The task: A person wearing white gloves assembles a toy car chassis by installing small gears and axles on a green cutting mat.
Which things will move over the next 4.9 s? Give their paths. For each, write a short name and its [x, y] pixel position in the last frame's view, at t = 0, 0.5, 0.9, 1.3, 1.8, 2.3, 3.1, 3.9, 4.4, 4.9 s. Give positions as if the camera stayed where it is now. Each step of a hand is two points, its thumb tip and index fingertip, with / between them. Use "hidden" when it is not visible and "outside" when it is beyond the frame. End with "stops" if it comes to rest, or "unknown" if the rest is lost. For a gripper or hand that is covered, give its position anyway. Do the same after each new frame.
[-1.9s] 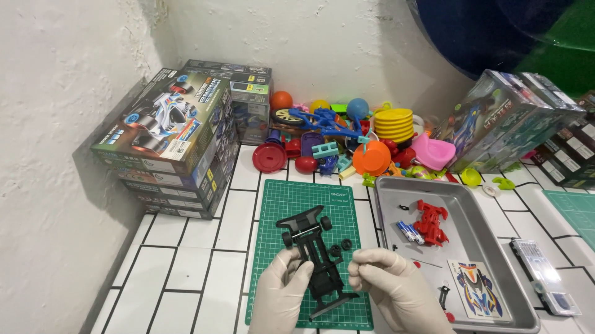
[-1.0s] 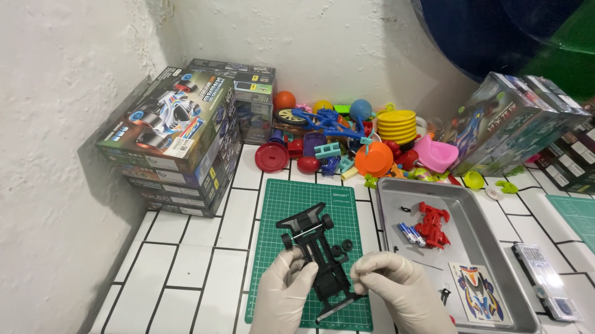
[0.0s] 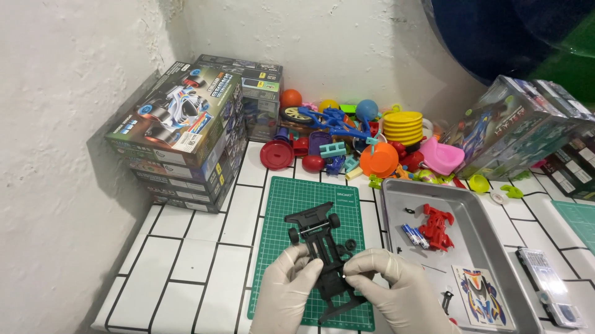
black toy car chassis: [324, 258] [333, 264] [333, 262] [337, 264] [337, 264] [339, 263] [334, 266] [334, 271] [327, 268] [329, 261]
tiny metal piece: [342, 270] [342, 280] [346, 287] hidden hidden hidden hidden hidden hidden [323, 278]
left hand: [320, 261]/[324, 246] [327, 267]/[331, 254] [329, 270]/[329, 254] [331, 275]/[335, 253] [329, 276]/[333, 249] [330, 277]/[335, 251] [325, 271]/[332, 253] [321, 270]/[334, 259] [314, 265]/[327, 253] [315, 266]/[326, 244]
right hand: [348, 279]/[346, 273] [352, 285]/[345, 281] [356, 289]/[351, 285] [348, 292]/[348, 290] [341, 289]/[342, 286] [339, 288]/[343, 285] [335, 291]/[328, 278] [328, 293]/[332, 285] [346, 266]/[335, 258] [340, 274]/[370, 214]

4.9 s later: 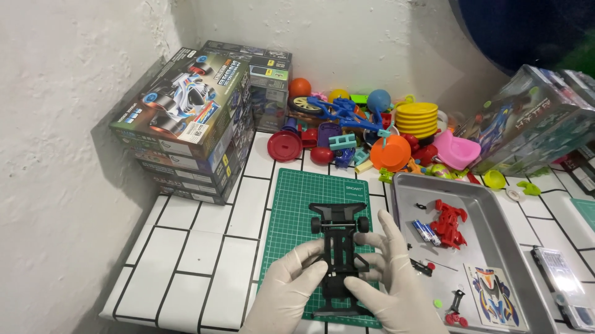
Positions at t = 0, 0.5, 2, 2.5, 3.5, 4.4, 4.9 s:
black toy car chassis: [339, 258] [342, 260] [349, 262] [346, 262] stops
left hand: [325, 263]/[336, 239] [331, 288]/[330, 236] [337, 294]/[329, 247] [329, 292]/[329, 247] [328, 282]/[331, 252] [327, 285]/[328, 247] [325, 304]/[328, 247]
right hand: [350, 271]/[382, 210] [346, 279]/[382, 225] [341, 278]/[342, 266] [338, 278]/[341, 269] [345, 284]/[343, 274] [346, 289]/[346, 274] [343, 287]/[337, 277]

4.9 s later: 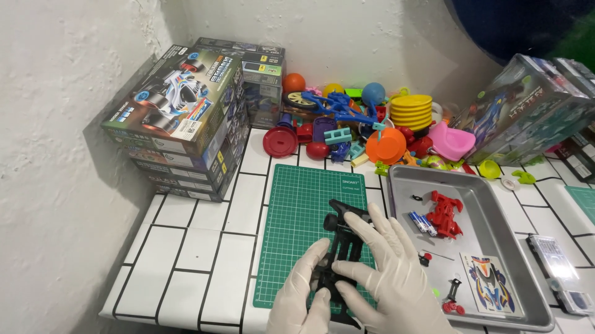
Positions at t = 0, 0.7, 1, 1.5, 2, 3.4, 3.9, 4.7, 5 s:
black toy car chassis: [342, 259] [337, 256] [337, 254] [338, 253] [334, 241] [320, 230] [324, 233] [330, 238] [333, 242]
tiny metal piece: hidden hidden hidden hidden hidden [326, 252] [328, 257] [330, 266] [331, 268]
left hand: [323, 296]/[325, 241] [324, 290]/[321, 240] [324, 288]/[320, 236] [326, 283]/[326, 241] [324, 274]/[322, 237] [324, 255]/[324, 248] [320, 263]/[330, 253] [326, 270]/[312, 232] [329, 271]/[307, 227]
right hand: [340, 279]/[333, 269] [334, 271]/[339, 273] [337, 269]/[340, 276] [333, 265]/[342, 268] [338, 262]/[340, 269] [335, 258]/[330, 257] [334, 256]/[329, 255] [337, 268]/[335, 264] [339, 272]/[337, 268]

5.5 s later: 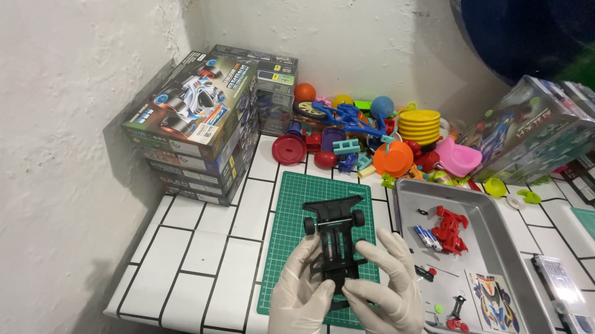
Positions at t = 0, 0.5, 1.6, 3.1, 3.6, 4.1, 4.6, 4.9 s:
black toy car chassis: [338, 252] [339, 255] [343, 257] [348, 261] [349, 262] [353, 266] [351, 266] [347, 261]
left hand: [334, 282]/[317, 234] [335, 283]/[316, 233] [338, 281]/[320, 231] [332, 281]/[331, 245] [334, 292]/[335, 253] [330, 300]/[335, 259] [330, 297]/[336, 259] [332, 291]/[334, 251]
right hand: [349, 284]/[349, 286] [352, 278]/[353, 277] [359, 272]/[358, 272] [352, 288]/[347, 281] [350, 298]/[350, 284] [350, 295]/[351, 287] [341, 286]/[350, 283] [347, 286]/[343, 269]

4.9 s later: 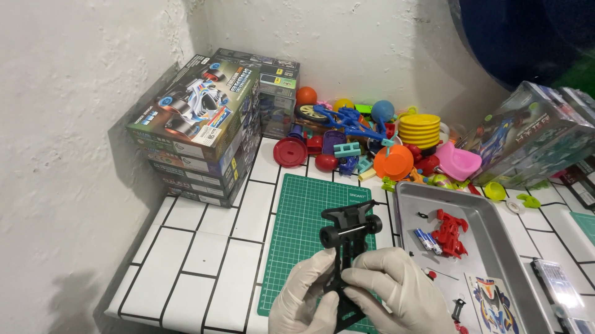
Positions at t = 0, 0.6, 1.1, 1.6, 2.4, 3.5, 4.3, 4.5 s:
black toy car chassis: [349, 263] [349, 263] [343, 263] [341, 266] [336, 262] [338, 262] [340, 252] [340, 248]
tiny metal piece: hidden [342, 281] [336, 281] [332, 281] [330, 284] [329, 279] [331, 267] hidden
left hand: [334, 292]/[337, 252] [336, 293]/[338, 254] [329, 284]/[322, 246] [324, 281]/[327, 251] [321, 295]/[318, 264] [321, 287]/[320, 258] [337, 271]/[339, 246] [338, 268]/[341, 245]
right hand: [348, 288]/[345, 271] [349, 284]/[346, 266] [341, 283]/[337, 267] [350, 283]/[344, 259] [346, 305]/[336, 291] [357, 306]/[369, 246] [350, 283]/[356, 243] [349, 279]/[355, 240]

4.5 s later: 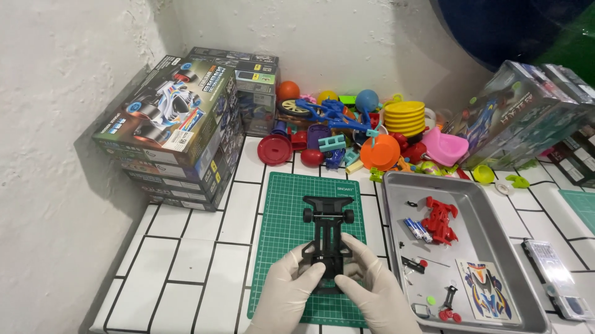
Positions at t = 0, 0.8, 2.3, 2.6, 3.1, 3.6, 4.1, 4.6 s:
black toy car chassis: [327, 245] [316, 239] [317, 244] stops
tiny metal piece: hidden hidden hidden hidden [427, 264] [444, 266] [445, 258] [442, 270]
left hand: [324, 266]/[328, 242] [311, 252]/[302, 228] [417, 269]/[421, 267] [413, 263]/[419, 264] [417, 262]/[423, 263] [442, 267]/[440, 267] [438, 259]/[437, 267] [442, 263]/[438, 265]
right hand: [337, 276]/[342, 235] [422, 255]/[415, 255] [420, 288]/[421, 286] [420, 285]/[419, 287] [437, 272]/[436, 281] [452, 260]/[448, 267] [464, 262]/[455, 245] [444, 273]/[442, 267]

